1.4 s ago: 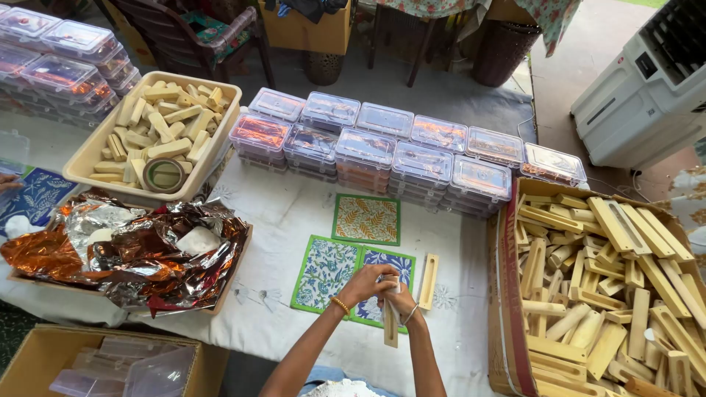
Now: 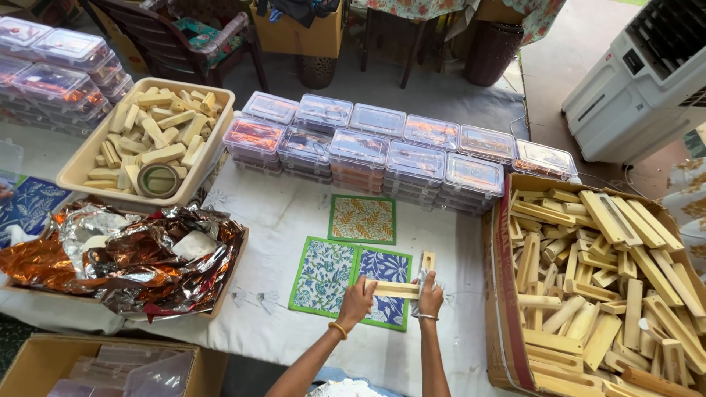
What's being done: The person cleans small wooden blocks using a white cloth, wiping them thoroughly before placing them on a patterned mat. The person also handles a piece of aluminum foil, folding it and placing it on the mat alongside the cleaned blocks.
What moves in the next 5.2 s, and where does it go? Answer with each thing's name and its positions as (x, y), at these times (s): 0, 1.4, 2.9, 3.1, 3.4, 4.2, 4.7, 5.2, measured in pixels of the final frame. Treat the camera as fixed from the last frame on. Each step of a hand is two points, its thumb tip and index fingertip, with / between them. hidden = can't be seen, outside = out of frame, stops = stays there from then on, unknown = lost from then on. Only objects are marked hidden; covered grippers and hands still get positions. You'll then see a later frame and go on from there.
slotted wooden block: (395, 290) (385, 285) (385, 286) (382, 287) (380, 289) (321, 259) stops
slotted wooden block: (427, 270) (427, 270) (427, 270) (427, 270) (427, 270) (422, 278) (383, 278) (382, 287)
white cloth: (422, 280) (384, 283) (372, 286) (386, 289) (372, 291) (419, 287) (403, 288) (410, 287)
left hand: (376, 282)/(373, 287) (362, 276)/(369, 287) (356, 278)/(365, 285) (361, 281)/(365, 287) (359, 281)/(364, 285) (311, 267)/(295, 256) (371, 292)/(370, 291) (364, 290)/(367, 292)
right hand: (432, 271)/(416, 282) (383, 290)/(386, 280) (378, 294)/(371, 283) (391, 296)/(383, 286) (381, 298)/(375, 288) (409, 290)/(421, 278) (394, 294)/(404, 293) (417, 295)/(416, 279)

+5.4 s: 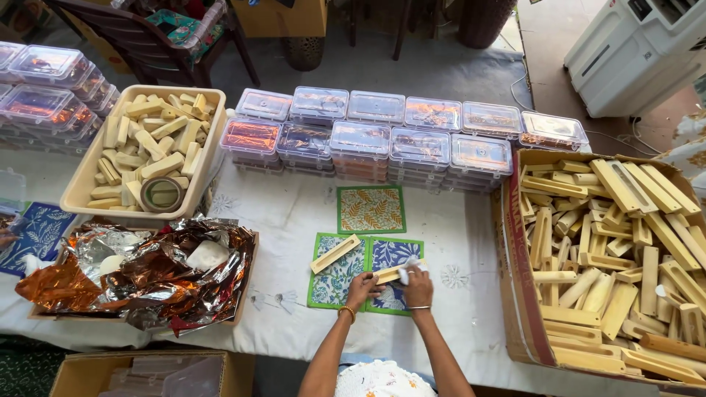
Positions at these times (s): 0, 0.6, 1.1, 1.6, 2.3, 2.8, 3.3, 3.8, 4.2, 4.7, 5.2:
white cloth: (408, 271) (409, 274) (402, 270) (383, 277) (389, 276) (408, 279) (415, 280) (407, 264) (386, 270) (416, 267) (404, 269)
right hand: (410, 281)/(408, 268) (417, 279)/(413, 268) (391, 275)/(397, 269) (385, 280)/(386, 274) (382, 287)/(380, 278) (404, 281)/(401, 274) (416, 284)/(412, 275) (406, 274)/(408, 265) (371, 287)/(372, 266) (404, 275)/(410, 255) (390, 279)/(391, 262)

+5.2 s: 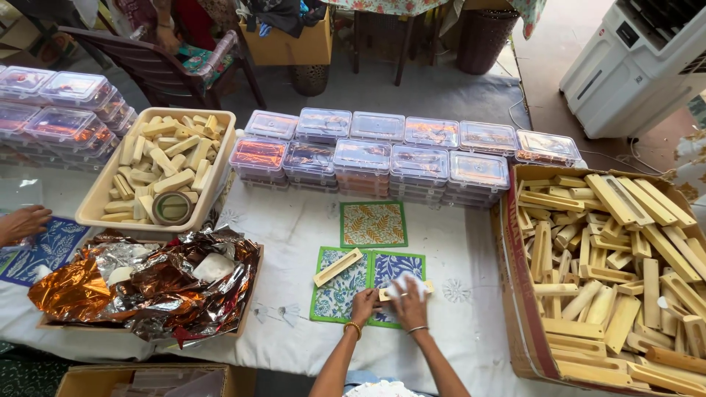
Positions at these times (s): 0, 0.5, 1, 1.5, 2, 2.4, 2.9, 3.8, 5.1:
white cloth: (406, 286) (415, 286) (411, 286) (384, 285) (408, 283) (389, 292) (392, 285) (383, 294) (418, 284)
right hand: (392, 296)/(393, 279) (392, 293)/(396, 276) (401, 295)/(406, 279) (370, 298)/(369, 282) (402, 287)/(405, 276) (391, 302)/(379, 282) (381, 297)/(389, 278) (383, 301)/(381, 294) (410, 294)/(409, 278)

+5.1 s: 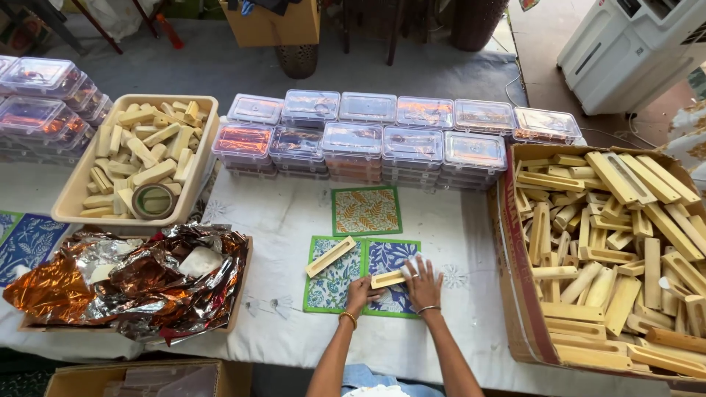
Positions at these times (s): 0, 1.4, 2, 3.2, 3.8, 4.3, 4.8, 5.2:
white cloth: (414, 266) (400, 277) (387, 275) (388, 270) (396, 270) (399, 274) (381, 279) (402, 274)
right hand: (405, 276)/(404, 260) (387, 292)/(384, 273) (375, 289)/(372, 270) (379, 282)/(377, 265) (383, 279)/(382, 262) (386, 285)/(385, 267) (370, 284)/(368, 270) (390, 277)/(392, 264)

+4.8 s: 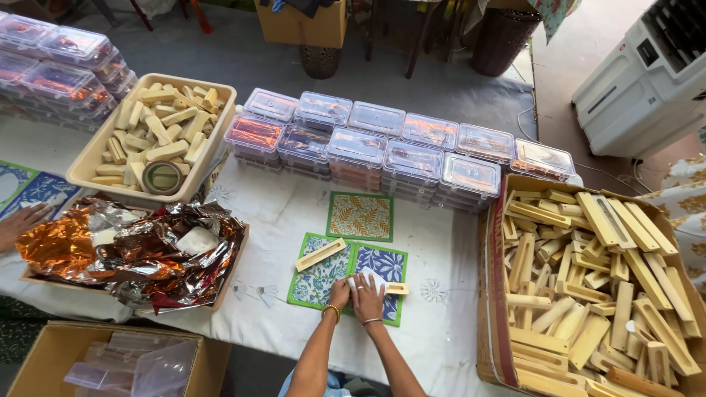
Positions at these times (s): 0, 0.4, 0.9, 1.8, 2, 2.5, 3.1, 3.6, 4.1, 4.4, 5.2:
slotted wooden block: (381, 287) (375, 284) (385, 287) (394, 272) (386, 264) (382, 268) (385, 269) (385, 272) (392, 283) (392, 280) (398, 299)
white cloth: (367, 282) (389, 281) (420, 285) (397, 271) (396, 271) (392, 279) (391, 284) (393, 278) (396, 279) (395, 294) (399, 294)
left hand: (355, 270)/(360, 276) (353, 270)/(360, 278) (367, 281)/(366, 277) (391, 254)/(391, 251) (385, 239)/(386, 237) (377, 238)/(379, 236) (384, 236)/(387, 233) (384, 242)/(388, 237) (395, 255)/(399, 250) (385, 246)/(394, 241) (396, 267)/(401, 260)
right hand: (356, 286)/(356, 272) (377, 282)/(380, 270) (414, 286)/(416, 277) (395, 272)/(397, 264) (395, 275)/(396, 266) (390, 279)/(393, 272) (390, 282)/(386, 280) (393, 277)/(386, 274) (397, 272)/(390, 269) (399, 276)/(379, 283) (401, 266)/(382, 275)

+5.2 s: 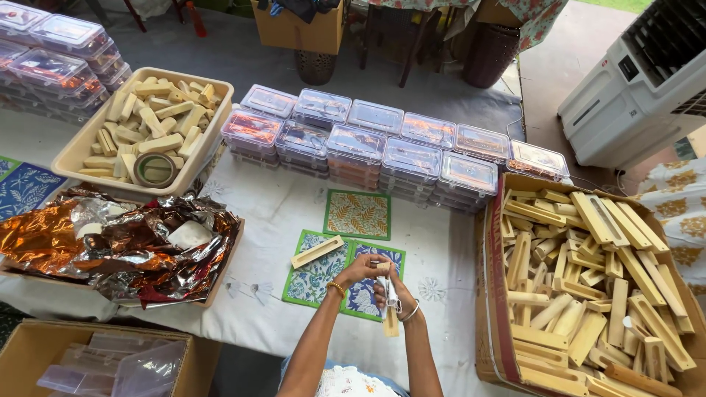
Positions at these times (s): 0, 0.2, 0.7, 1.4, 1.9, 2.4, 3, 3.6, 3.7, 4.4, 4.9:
slotted wooden block: (388, 299) (386, 282) (377, 273) (373, 265) (383, 269) (374, 268) (383, 256) (396, 293) (400, 292) (377, 289) (390, 295)
white cloth: (389, 293) (388, 295) (378, 296) (396, 280) (399, 287) (395, 285) (407, 276) (414, 272) (422, 268) (399, 269) (410, 295)
left hand: (387, 268)/(391, 261) (382, 258)/(386, 250) (382, 249)/(383, 244) (369, 251)/(356, 244) (389, 262)/(374, 240) (376, 259)/(366, 253) (385, 276)/(378, 269) (389, 306)/(387, 297) (387, 311)/(384, 301) (380, 293)/(383, 296) (384, 309)/(384, 309)
right hand: (391, 265)/(372, 275) (390, 268)/(370, 278) (376, 274)/(371, 283) (401, 261)/(397, 268) (411, 270)/(394, 276) (402, 268)/(402, 270) (428, 272)/(414, 259) (409, 263)/(414, 264) (415, 261)/(419, 259) (394, 282)/(391, 268) (421, 270)/(401, 274)

